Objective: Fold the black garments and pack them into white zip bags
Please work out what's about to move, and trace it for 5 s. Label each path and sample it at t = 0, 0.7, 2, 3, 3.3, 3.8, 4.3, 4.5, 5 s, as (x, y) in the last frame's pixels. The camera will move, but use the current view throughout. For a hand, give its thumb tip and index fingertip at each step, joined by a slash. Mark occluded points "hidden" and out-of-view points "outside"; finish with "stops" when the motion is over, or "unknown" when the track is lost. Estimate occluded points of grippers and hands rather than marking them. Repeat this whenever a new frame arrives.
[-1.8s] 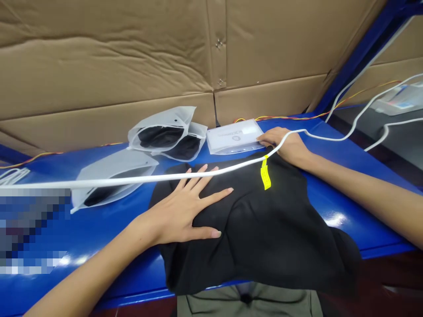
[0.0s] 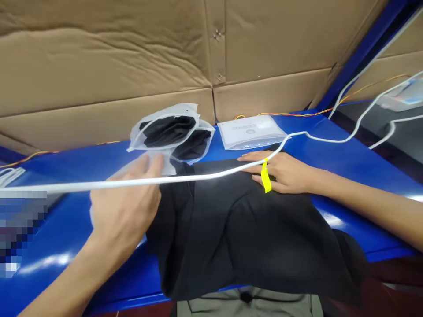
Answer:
translucent white zip bag: (135, 172) (211, 200) (219, 195) (212, 198) (210, 199) (210, 197) (204, 185) (205, 165) (228, 196)
black garment with orange logo: (152, 204) (210, 206) (222, 206) (240, 211) (245, 217) (246, 226) (260, 242) (250, 233) hidden
left hand: (151, 172)/(156, 162) (199, 227)/(229, 206) (206, 203)/(220, 171) (210, 181)/(206, 161) (210, 180)/(206, 163) (213, 181)/(212, 166) (197, 163)/(194, 152) (191, 158)/(189, 145) (210, 185)/(217, 165)
right hand: (253, 178)/(238, 172) (253, 179)/(238, 174) (250, 204)/(234, 201) (258, 202)/(262, 216) (268, 203)/(261, 210) (258, 217)/(262, 226) (279, 260)/(266, 264) (266, 252)/(254, 265) (266, 193)/(258, 198)

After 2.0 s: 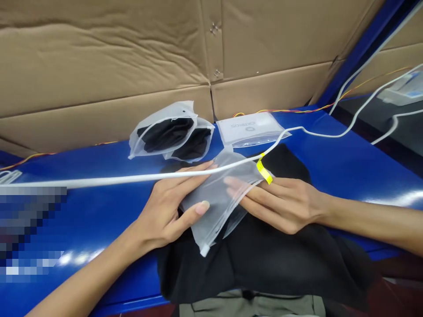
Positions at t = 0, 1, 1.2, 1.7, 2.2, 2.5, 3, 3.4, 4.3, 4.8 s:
translucent white zip bag: (218, 195) (211, 198) (209, 199) (209, 198) (202, 185) (203, 165) (228, 197) (225, 201) (225, 205) (262, 119)
black garment with orange logo: (221, 207) (241, 211) (245, 217) (247, 227) (261, 243) (251, 234) hidden hidden hidden (232, 212)
left hand: (205, 203)/(218, 170) (208, 180)/(204, 160) (209, 179)/(204, 163) (212, 181)/(211, 166) (195, 162)/(192, 152) (189, 157)/(187, 144) (209, 185)/(215, 164) (211, 186)/(217, 172) (198, 190)/(216, 166) (222, 257)/(235, 176)
right hand: (251, 204)/(233, 201) (258, 202)/(262, 216) (269, 203)/(262, 210) (259, 217)/(262, 226) (281, 260)/(268, 265) (267, 253)/(255, 267) (267, 192)/(258, 197) (262, 181)/(252, 179) (262, 181)/(246, 183) (289, 134)/(265, 128)

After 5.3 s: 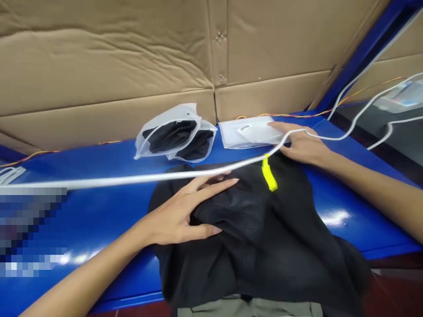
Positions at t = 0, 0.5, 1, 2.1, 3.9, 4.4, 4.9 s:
translucent white zip bag: (259, 131) (262, 128) (268, 127) (268, 127) (268, 127) (268, 127) (255, 122)
black garment with orange logo: (231, 210) (233, 207) (230, 215) (226, 185) (224, 185) (222, 182) (222, 180)
left hand: (222, 231)/(238, 183) (220, 210)/(231, 171) unknown
right hand: (274, 143)/(267, 127) (276, 139)/(263, 125) (255, 177)/(249, 167) (245, 211)/(234, 198) (274, 163)/(269, 148) (272, 155)/(262, 144) (273, 165)/(259, 150)

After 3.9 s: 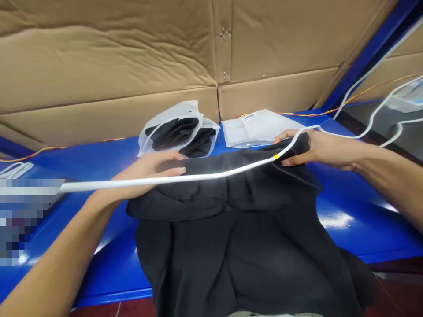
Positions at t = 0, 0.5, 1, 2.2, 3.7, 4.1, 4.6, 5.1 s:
translucent white zip bag: (270, 125) (270, 125) (258, 119) (264, 145) (300, 117) stops
black garment with orange logo: (225, 183) (223, 180) (223, 178) (222, 215) (231, 217) (231, 218) (224, 214) (224, 214)
translucent white zip bag: (170, 128) (170, 128) (170, 128) (170, 128) (170, 128) (170, 128) (170, 128) (144, 146)
left hand: (190, 170)/(186, 169) (190, 167)/(187, 164) (185, 161)/(185, 160) (212, 206)/(220, 188) (213, 248)/(234, 192) unknown
right hand: (276, 162)/(271, 146) (275, 154)/(265, 143) (276, 163)/(261, 148) (278, 193)/(266, 194) (281, 235)/(243, 181) (258, 200)/(245, 175) (254, 232)/(229, 190) (254, 226)/(232, 188)

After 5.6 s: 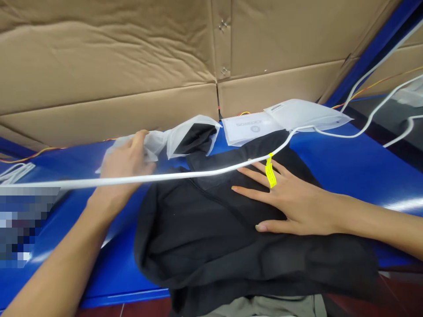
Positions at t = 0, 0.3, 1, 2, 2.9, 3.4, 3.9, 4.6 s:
translucent white zip bag: (140, 148) (146, 145) (197, 178) (228, 172) (239, 184) (236, 186) (227, 195) (221, 179)
black garment with mesh panel: hidden hidden (206, 202) (221, 196) (241, 200) (253, 211) (252, 210) (249, 208)
left hand: (152, 157)/(149, 135) (148, 148)/(134, 134) (204, 214)/(227, 189) (218, 218)/(225, 160) (224, 204)/(239, 176) (209, 194)/(233, 185) (194, 188)/(224, 183) (200, 194)/(225, 184)
right hand: (256, 227)/(232, 189) (255, 225)/(232, 189) (255, 223)/(232, 189) (265, 212)/(242, 207) (263, 196)/(254, 196) (278, 208)/(276, 219) unknown

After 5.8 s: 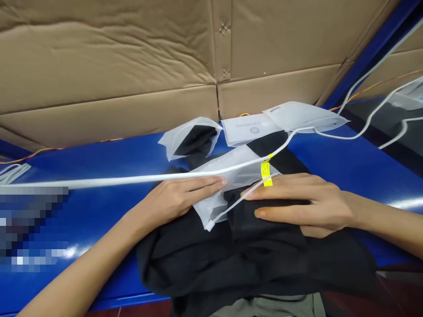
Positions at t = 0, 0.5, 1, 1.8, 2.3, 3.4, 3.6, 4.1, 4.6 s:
translucent white zip bag: (225, 178) (205, 183) (195, 177) (189, 163) (151, 165) (104, 195) (113, 202) stops
black garment with mesh panel: (261, 216) (266, 236) (270, 234) (275, 232) (274, 232) (253, 190) (250, 188) (249, 187) (236, 185)
left hand: (198, 193)/(226, 186) (178, 192)/(195, 183) (183, 200)/(174, 188) (202, 199)/(193, 186) (182, 196)/(164, 203) (169, 166)/(160, 172) (211, 190)/(204, 178) (219, 194)/(213, 171) (207, 168)/(201, 148)
right hand: (279, 221)/(255, 216) (295, 291)/outside (281, 249)/(282, 268) (276, 226)/(250, 219) (283, 225)/(250, 217) (264, 200)/(249, 170) (267, 202)/(247, 173) (267, 216)/(242, 173) (259, 198)/(239, 170)

